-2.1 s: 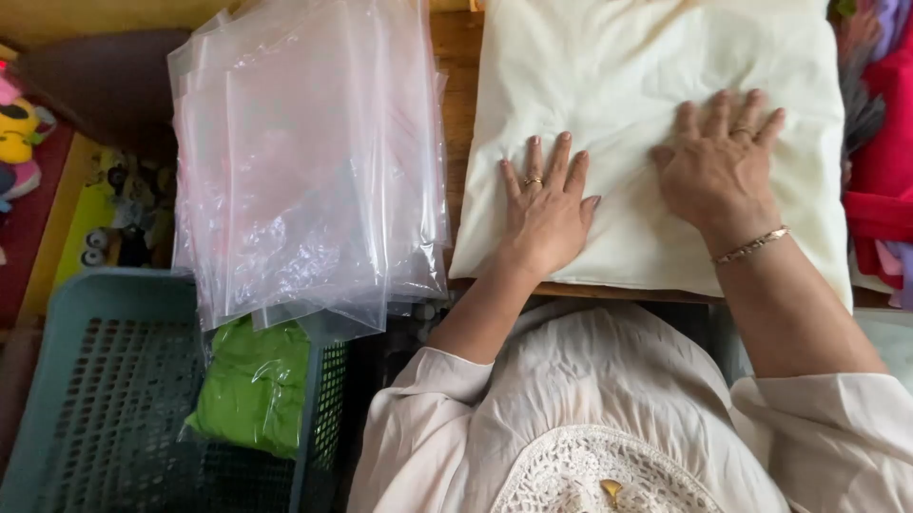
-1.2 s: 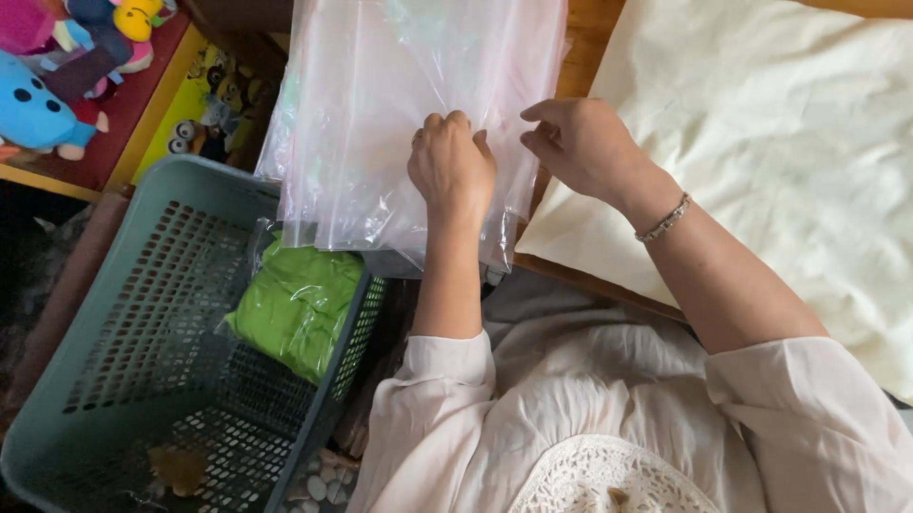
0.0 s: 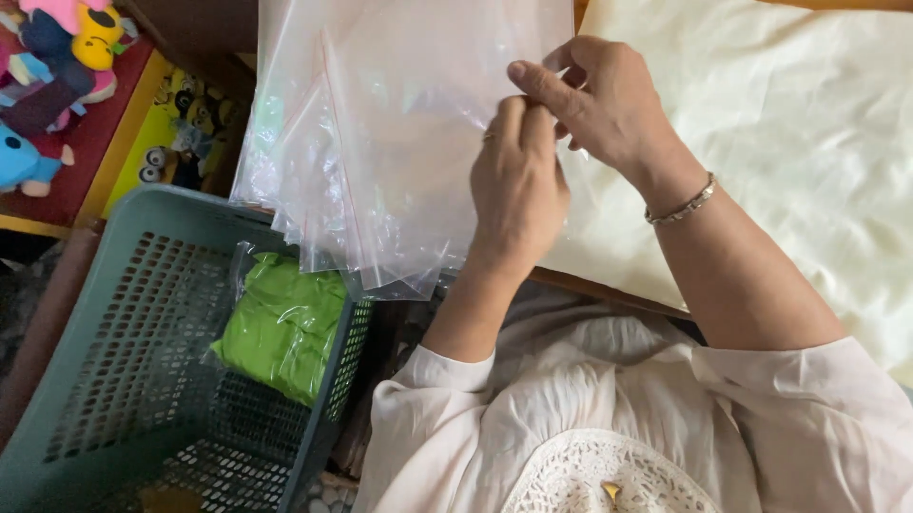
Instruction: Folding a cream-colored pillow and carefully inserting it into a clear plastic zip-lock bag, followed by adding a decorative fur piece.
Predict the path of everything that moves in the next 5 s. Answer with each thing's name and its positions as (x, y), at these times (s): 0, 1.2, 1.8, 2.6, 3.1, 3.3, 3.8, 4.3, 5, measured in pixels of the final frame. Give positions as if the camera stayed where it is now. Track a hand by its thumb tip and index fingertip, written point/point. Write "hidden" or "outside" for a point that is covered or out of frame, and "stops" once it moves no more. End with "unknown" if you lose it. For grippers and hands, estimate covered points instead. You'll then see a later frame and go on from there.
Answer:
cream-colored pillow: (763, 164) (752, 162) (769, 167) outside (856, 255) (863, 234) (850, 214) (841, 163) (838, 150)
clear plastic zip-lock bag: (471, 107) (630, 110) (573, 111) (627, 127) (636, 92) (647, 85) (628, 94) (654, 114) (697, 114)
left hand: (547, 146)/(552, 117) (610, 120)/(577, 92) (568, 105)/(533, 60) (592, 128)/(661, 51) (633, 134)/(697, 57) (690, 110)/(726, 75) (685, 87)/(729, 34) (731, 137)/(812, 82) (663, 233)/(674, 231)
right hand: (512, 68)/(542, 94) (751, 74)/outside (784, 81)/(748, 55) outside (887, 192)/(787, 155) (849, 150)/(786, 114) (797, 183)/(771, 195) (833, 105)/(901, 12) (905, 92)/(903, 70)

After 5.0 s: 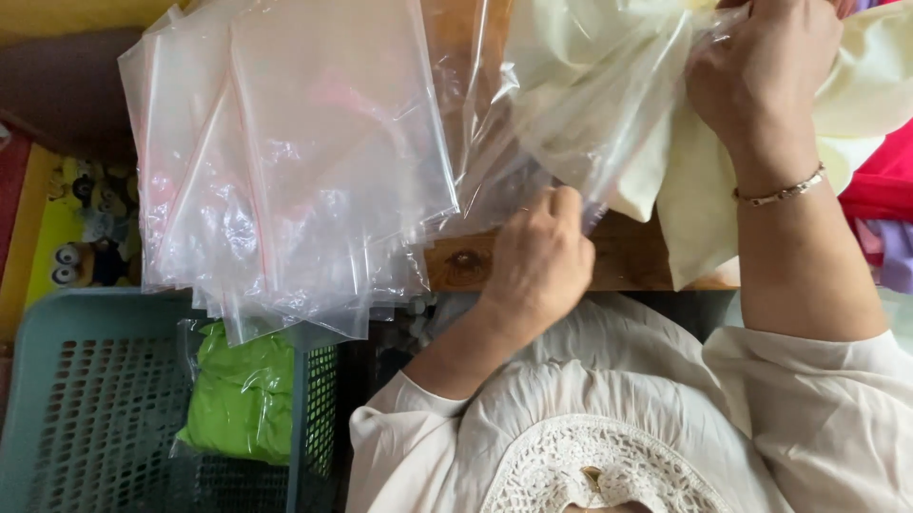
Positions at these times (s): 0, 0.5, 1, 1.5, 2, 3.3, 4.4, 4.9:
cream-colored pillow: (699, 107) (683, 115) (673, 92) (642, 131) (702, 158) (686, 139) (675, 160) (679, 139)
clear plastic zip-lock bag: (556, 107) (532, 95) (560, 115) (513, 115) (585, 122) (589, 69) (586, 100) (583, 110)
left hand: (562, 224)/(570, 220) (590, 169)/(578, 110) (713, 247)/(699, 155) (575, 116)/(582, 74) (722, 73)/(730, 70) (637, 183)/(582, 119) (670, 154)/(661, 142) (720, 177)/(716, 178)
right hand: (740, 42)/(733, 22) (656, 189)/(678, 52) (660, 37)/(710, 34) (596, 191)/(579, 160) (748, 88)/(729, 92) (630, 144)/(637, 80) (587, 221)/(583, 162) (660, 151)/(686, 116)

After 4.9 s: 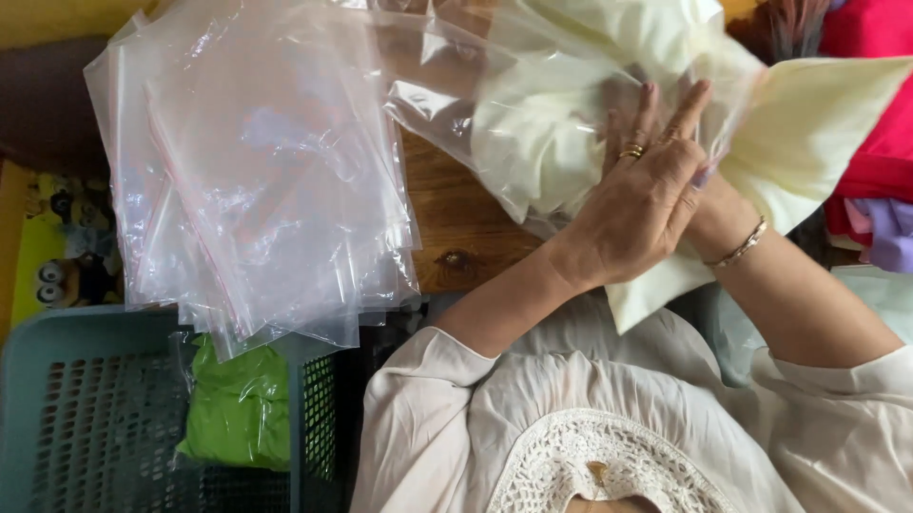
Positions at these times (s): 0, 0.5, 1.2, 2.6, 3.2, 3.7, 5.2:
cream-colored pillow: (663, 128) (694, 130) (675, 134) (672, 129) (664, 123) (659, 127) (624, 148)
clear plastic zip-lock bag: (564, 107) (601, 129) (589, 123) (587, 113) (580, 97) (581, 117) (550, 140)
left hand: (705, 170)/(701, 170) (598, 121)/(569, 54) (597, 144)/(576, 66) (618, 175)/(572, 177) (570, 188)/(551, 183) (640, 180)/(608, 163) (585, 59)/outside
right hand: (645, 141)/(669, 105) (677, 130)/(645, 93) (577, 207)/(552, 170) (574, 207)/(561, 142) (585, 220)/(549, 161) (608, 211)/(597, 184) (683, 169)/(681, 164)

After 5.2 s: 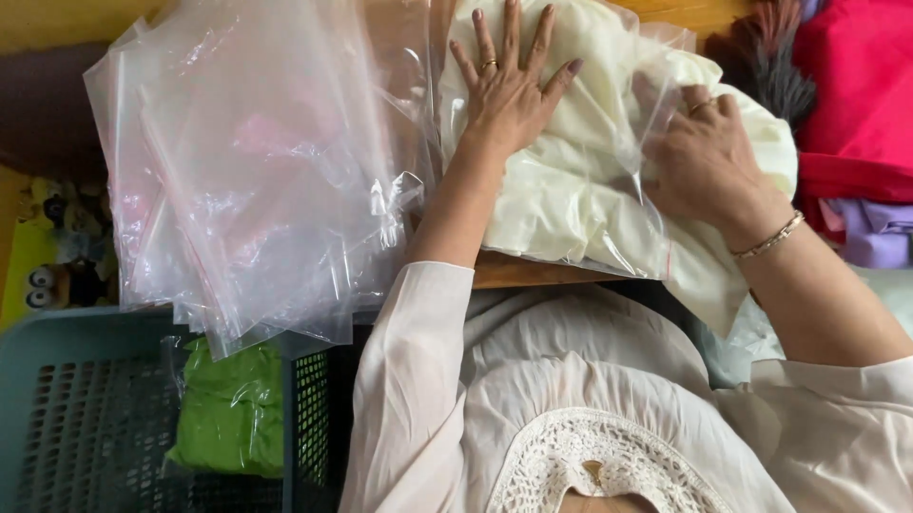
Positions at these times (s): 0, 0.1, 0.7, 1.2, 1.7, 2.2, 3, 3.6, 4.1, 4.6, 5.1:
cream-colored pillow: (613, 150) (617, 142) (586, 137) (630, 146) (628, 148) (620, 131) (625, 140) (603, 133) (622, 143) (601, 125) (576, 127)
clear plastic zip-lock bag: (542, 143) (546, 135) (538, 139) (569, 148) (563, 144) (555, 133) (563, 133) (590, 133) (594, 136) (595, 132) (576, 127)
left hand: (576, 64)/(547, 7) (577, 65)/(548, 6) (606, 72)/(583, 6) (608, 139)/(561, 78) (594, 125)/(558, 71) (624, 156)/(592, 78) (636, 152)/(605, 72) (707, 174)/(691, 76) (628, 129)/(578, 63) (639, 142)/(583, 42) (646, 165)/(595, 57)
right hand: (670, 169)/(667, 165) (660, 152)/(659, 139) (568, 158)/(553, 143) (679, 178)/(658, 132) (645, 222)/(606, 192) (559, 265)/(532, 215) (699, 99)/(757, 94) (743, 49)/(751, 58) (676, 176)/(723, 92) (734, 102)/(797, 61) (652, 151)/(651, 107)

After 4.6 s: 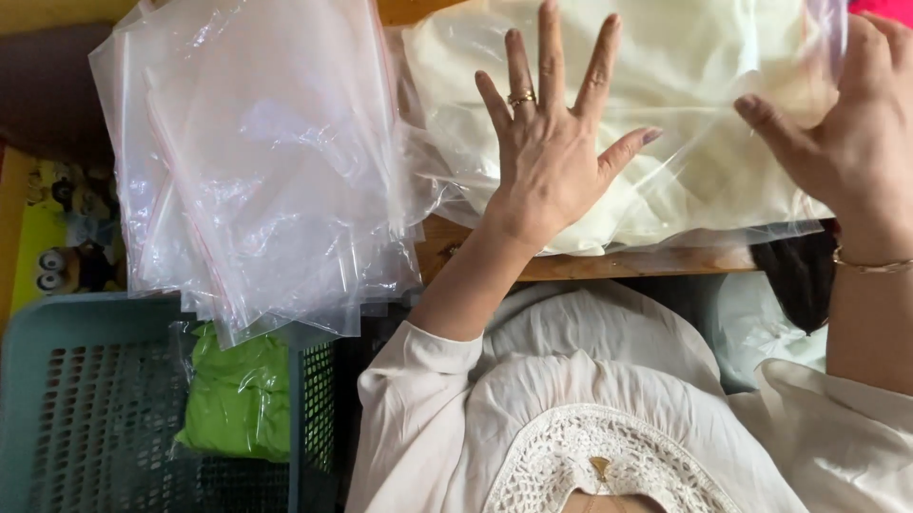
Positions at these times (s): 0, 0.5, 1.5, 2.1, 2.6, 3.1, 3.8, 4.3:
cream-colored pillow: (621, 114) (595, 116) (607, 95) (593, 90) (598, 87) (590, 78) (605, 76) (596, 78)
clear plastic zip-lock bag: (613, 121) (595, 116) (628, 103) (607, 104) (626, 93) (618, 84) (634, 83) (611, 85)
left hand: (660, 133)/(607, 25) (666, 158)/(617, 41) (632, 199)/(611, 71) (660, 171)/(662, 88) (570, 164)/(582, 104) (523, 122)/(536, 99) (523, 160)/(536, 74) (674, 177)/(695, 119)
right hand: (763, 92)/(835, 49) (675, 144)/(675, 96) (781, 104)/(779, 67) (649, 186)/(619, 122) (752, 96)/(748, 82) (692, 163)/(702, 133) (778, 121)/(769, 96) (691, 171)/(662, 111)

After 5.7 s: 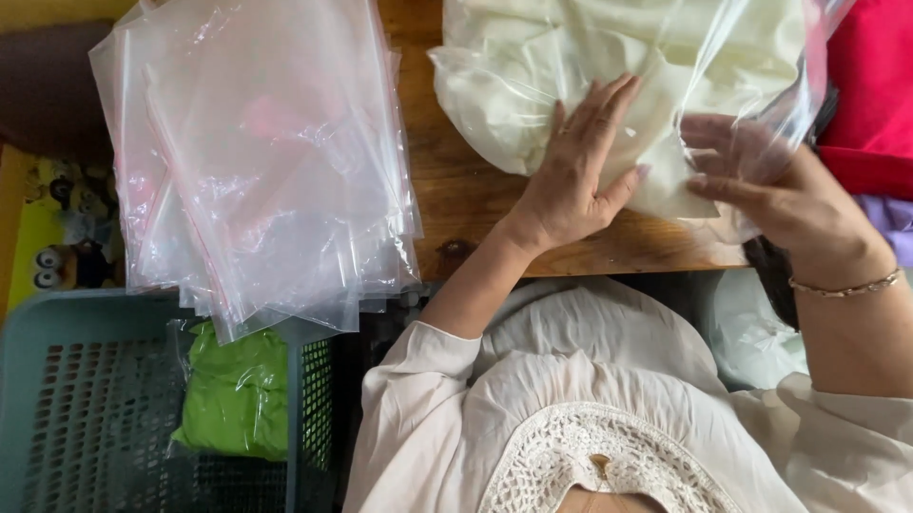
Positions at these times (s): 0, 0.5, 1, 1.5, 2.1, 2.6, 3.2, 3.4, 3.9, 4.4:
cream-colored pillow: (621, 86) (624, 88) (602, 106) (599, 114) (588, 128) (572, 132) (632, 126) (638, 105) (651, 97) (646, 89)
clear plastic zip-lock bag: (635, 93) (638, 95) (616, 113) (613, 121) (608, 143) (577, 147) (631, 140) (635, 126) (646, 126) (646, 117)
left hand: (647, 177)/(631, 86) (554, 154)/(576, 102) (608, 180)/(555, 55) (610, 124)/(568, 65) (606, 153)/(556, 59) (557, 228)/(601, 148) (553, 196)/(579, 157) (583, 185)/(592, 172) (574, 182)/(566, 187) (600, 203)/(591, 194)
right hand: (693, 188)/(695, 121) (646, 208)/(644, 153) (755, 115)/(755, 92) (714, 137)/(698, 151) (726, 237)/(746, 210) (702, 200)/(726, 208) (659, 264)/(673, 169) (720, 197)/(701, 137) (598, 207)/(617, 128) (647, 143)/(640, 145)

